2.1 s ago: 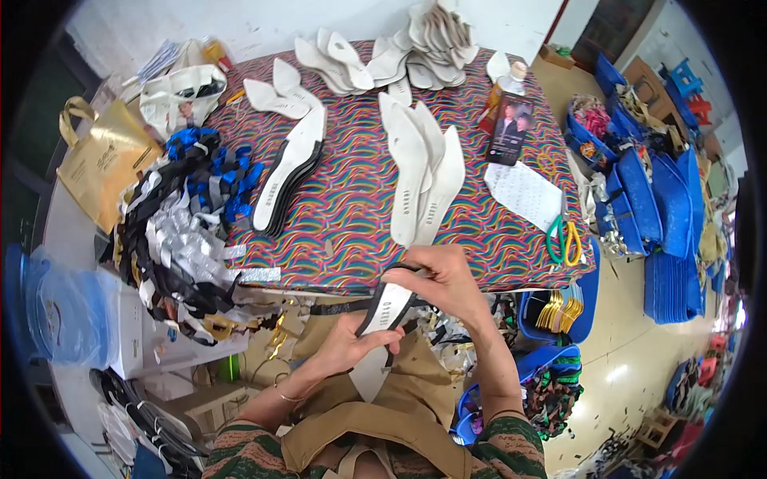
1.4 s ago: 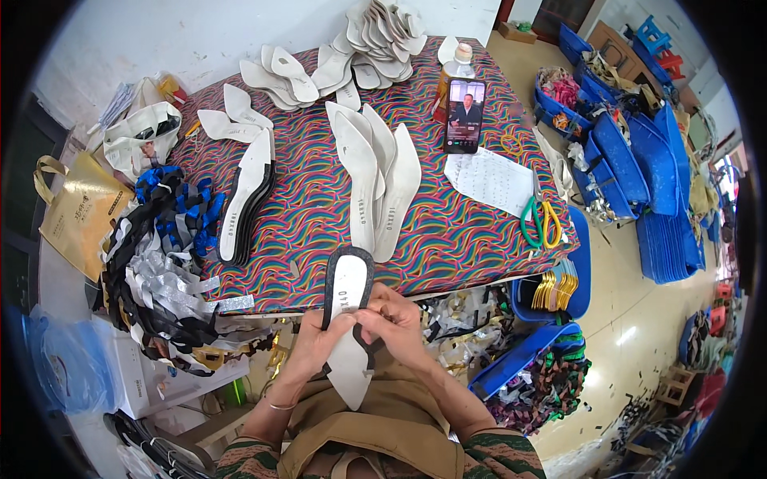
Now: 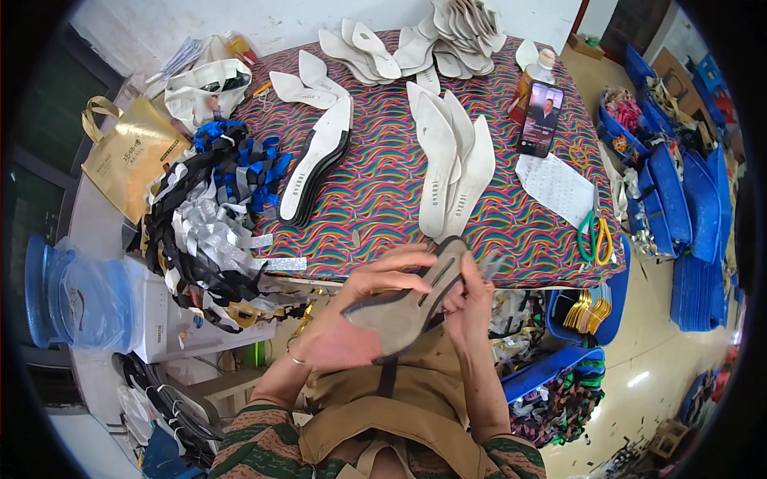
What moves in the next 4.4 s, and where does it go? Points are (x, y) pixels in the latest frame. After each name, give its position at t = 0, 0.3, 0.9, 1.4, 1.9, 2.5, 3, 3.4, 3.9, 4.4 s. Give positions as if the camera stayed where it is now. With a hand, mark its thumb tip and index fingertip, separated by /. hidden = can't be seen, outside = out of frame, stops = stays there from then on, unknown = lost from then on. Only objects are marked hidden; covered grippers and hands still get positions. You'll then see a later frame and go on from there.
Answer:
white pointed insole with black edging: (389, 314) (359, 166) (366, 174) stops
white pointed insole: (437, 156) (437, 156) (437, 156) (437, 156) (437, 156) (437, 156) (415, 158) (426, 243) (408, 289) (399, 291)
long black edging strip: (413, 335) (413, 335) (378, 293) (420, 304) (446, 250) (472, 217) (474, 208) (502, 230) (464, 284) (444, 284)
small metal thread snips: (489, 268) (468, 292) (469, 302) (470, 312) hidden hidden hidden (529, 259) (490, 292) (476, 303)
left hand: (410, 290)/(425, 269) (350, 178)/(352, 173) (317, 236)/(321, 223) (407, 291)/(428, 306) (442, 257)/(457, 256) (435, 186)/(414, 163) (431, 191)/(420, 154) (431, 235)/(440, 232) (415, 271)/(423, 266) (415, 276)/(422, 270)
right hand: (469, 255)/(460, 273) (446, 285)/(437, 295) (370, 309)/(363, 295) (436, 312)/(430, 305) (455, 331)/(450, 322) (473, 182)/(468, 181) (466, 179)/(465, 177) (495, 249)/(492, 234) (456, 285)/(456, 272) (444, 289)/(442, 278)

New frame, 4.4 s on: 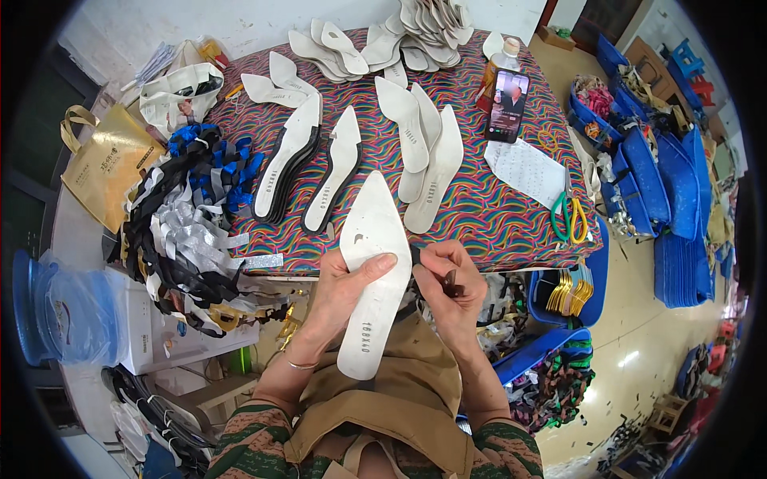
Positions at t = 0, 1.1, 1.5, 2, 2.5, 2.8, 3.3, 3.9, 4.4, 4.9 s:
white pointed insole: (374, 275) (379, 252) (398, 228) (374, 223) (405, 250) (403, 251) (351, 211) (343, 231) (379, 251) (400, 286)
long black edging strip: (415, 257) (409, 278) (429, 255) (409, 263) (431, 269) (427, 270) (399, 278) (419, 292) (457, 276) (413, 300)
left hand: (389, 260)/(395, 255) (378, 210)/(401, 214) (407, 242)/(423, 240) (396, 240)/(414, 255) (434, 300)/(439, 286) (430, 296)/(434, 286) (401, 238)/(403, 232) (358, 217)/(369, 219) (403, 329)/(408, 298) (376, 304)/(386, 282)
right hand: (418, 271)/(416, 260) (404, 314)/(404, 307) (422, 281)/(416, 268) (418, 304)/(421, 298) (433, 254)/(437, 259) (429, 265)/(427, 251) (412, 302)/(407, 276) (402, 310)/(405, 301) (455, 286)/(451, 281) (447, 297)/(431, 290)

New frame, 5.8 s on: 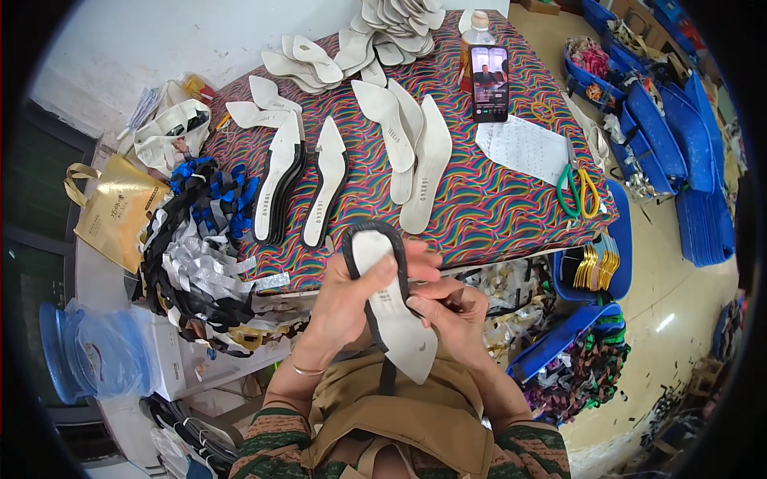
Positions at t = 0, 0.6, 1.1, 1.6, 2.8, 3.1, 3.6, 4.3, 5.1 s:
white pointed insole: (386, 299) (387, 301) (352, 273) (372, 267) (339, 213) (335, 216) (345, 246) (343, 245) (368, 251)
long black edging strip: (405, 285) (415, 309) (418, 297) (433, 313) (455, 162) (468, 154) (483, 180) (482, 169) (482, 169)
small metal thread snips: (453, 304) (442, 314) (458, 309) (453, 337) (422, 250) (412, 226) (386, 223) (434, 284) (450, 289)
left hand: (396, 259)/(419, 244) (394, 263)/(422, 248) (375, 271)/(389, 261) (401, 272)/(407, 267) (322, 185)/(332, 185) (322, 190)/(332, 188) (322, 213)/(337, 210) (359, 230)/(367, 227) (402, 265)/(401, 224)
right hand: (411, 306)/(413, 299) (409, 313)/(416, 313) (431, 315)/(410, 283) (451, 333)/(437, 310) (520, 114)/(517, 111) (426, 217)/(411, 225) (400, 229)/(390, 231) (427, 273)/(424, 262) (424, 281)/(437, 292)

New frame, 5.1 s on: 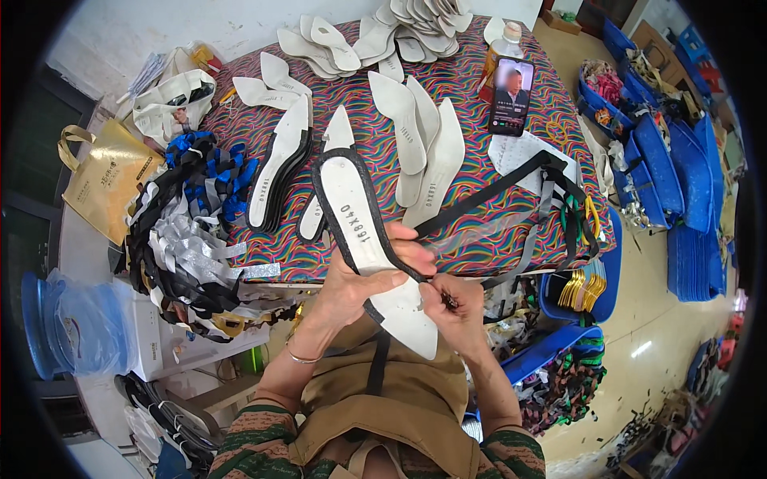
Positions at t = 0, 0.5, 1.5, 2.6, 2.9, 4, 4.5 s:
white pointed insole: (372, 254) (414, 295) (438, 301) (330, 226) (331, 161) (360, 172) (360, 172)
long black edging strip: (503, 183) (503, 183) (503, 183) (503, 183) (503, 183) (561, 277) (523, 311)
small metal thread snips: (449, 301) (465, 269) (495, 199) (440, 238) (508, 235) (636, 296) (582, 291)
left hand: (408, 274)/(411, 230) (432, 306)/(436, 302) (432, 309)/(463, 293) (346, 227)/(355, 206) (325, 187)/(313, 166) (243, 216)/(239, 211) (487, 302)/(504, 272)
right hand: (423, 289)/(435, 303) (437, 230)/(431, 239) (485, 192)/(462, 218) (426, 238)/(420, 260) (489, 227)/(484, 237) (611, 290)/(611, 278) (551, 301)/(548, 285)

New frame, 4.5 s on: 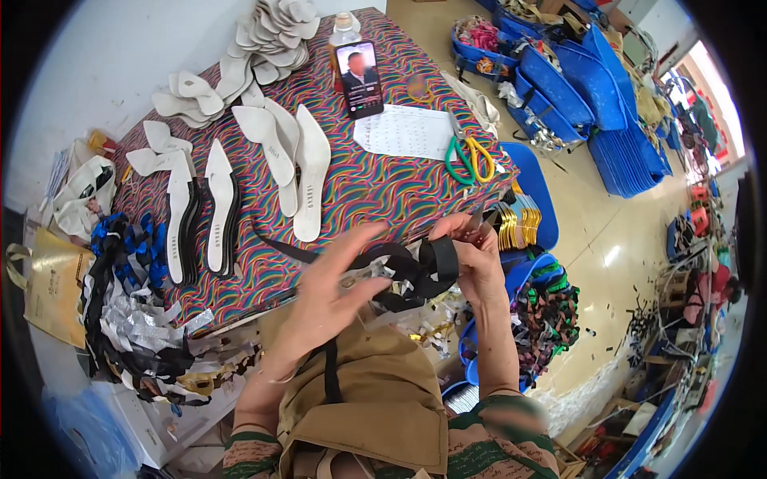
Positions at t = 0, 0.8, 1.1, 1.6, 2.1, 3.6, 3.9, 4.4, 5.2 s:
long black edging strip: (413, 266) (379, 263) (400, 271) (349, 271) (360, 273) (354, 265) (357, 279) (352, 235) (316, 191)
small metal thread snips: (476, 224) (446, 269) (482, 258) (455, 268) (426, 278) hidden hidden hidden hidden
left hand: (379, 271)/(381, 238) (340, 262)/(341, 269) (315, 259)/(317, 263) (329, 249)/(337, 252) (256, 241)/(271, 242) (251, 224)/(259, 198) (332, 271)/(335, 252) (319, 247)/(328, 242) (267, 142)/(255, 144)
right hand: (447, 246)/(438, 233) (423, 264)/(421, 251) (459, 264)/(457, 256) (374, 289)/(379, 251) (406, 296)/(399, 271) (476, 305)/(476, 308) (360, 282)/(365, 247) (367, 267)/(351, 260) (304, 142)/(306, 142)

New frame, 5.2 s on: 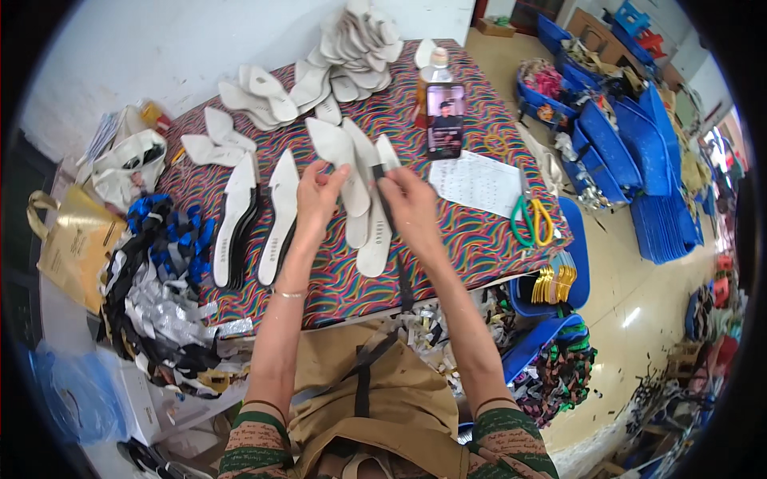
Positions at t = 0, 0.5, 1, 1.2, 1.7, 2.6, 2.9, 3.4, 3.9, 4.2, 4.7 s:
white pointed insole: (340, 163) (303, 151) (260, 266) (335, 307) (362, 337) (358, 326) (338, 314) (344, 281) (338, 287) (359, 301) (353, 297)
long black edging strip: (393, 234) (354, 178) (420, 222) (442, 285) (405, 314) (389, 301) (376, 316) (384, 294) (375, 298) (392, 297) (383, 303)
small metal thread snips: hidden hidden hidden hidden (444, 332) (428, 310) hidden hidden hidden (424, 304) hidden
left hand: (345, 169)/(329, 166) (302, 177)/(293, 146) (292, 292)/(273, 242) (338, 297)/(341, 279) (374, 322)/(377, 306) (370, 310)/(371, 294) (348, 292)/(357, 275) (363, 298)/(379, 289) (362, 302)/(379, 312) (398, 333)/(400, 316) (390, 321)/(389, 309)
right hand: (386, 180)/(386, 179) (362, 190)/(365, 181) (430, 228)/(423, 229) (458, 297)/(449, 282) (414, 325)/(414, 308) (393, 308)/(393, 304) (387, 350)/(381, 342) (385, 324)/(381, 310) (398, 325)/(399, 309) (394, 310)/(390, 308) (387, 322)/(386, 291)

